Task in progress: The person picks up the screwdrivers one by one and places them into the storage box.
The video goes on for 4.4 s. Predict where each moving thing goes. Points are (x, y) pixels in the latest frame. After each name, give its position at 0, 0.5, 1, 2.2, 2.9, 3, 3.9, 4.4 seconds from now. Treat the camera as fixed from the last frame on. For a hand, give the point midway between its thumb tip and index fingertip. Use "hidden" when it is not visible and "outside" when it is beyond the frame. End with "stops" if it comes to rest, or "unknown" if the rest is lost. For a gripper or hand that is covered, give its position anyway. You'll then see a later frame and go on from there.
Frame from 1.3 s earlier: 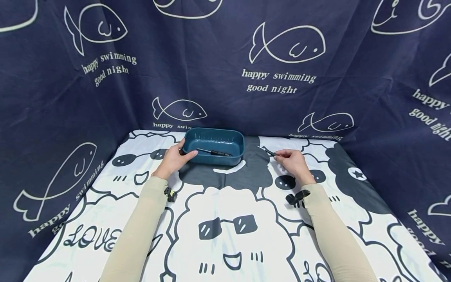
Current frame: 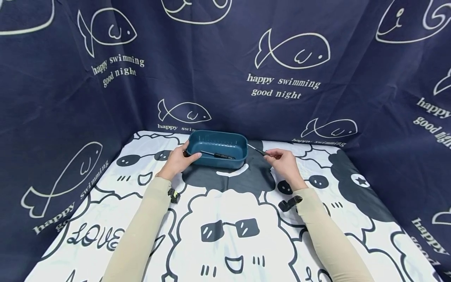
small black-handled screwdriver: (259, 151) (252, 145) (247, 141) (231, 139) (223, 143) (222, 143) (217, 147) (216, 148)
right hand: (270, 155) (264, 150) (259, 145) (242, 144) (234, 146) (233, 147) (229, 149) (228, 150)

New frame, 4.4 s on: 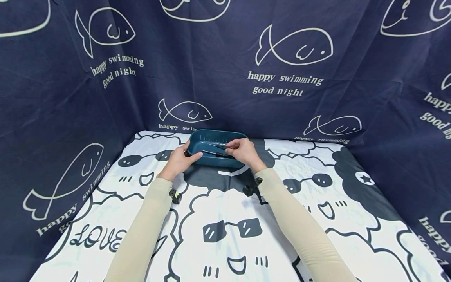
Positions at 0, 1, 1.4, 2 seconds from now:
right hand: (230, 149) (235, 145) (243, 143) (263, 151)

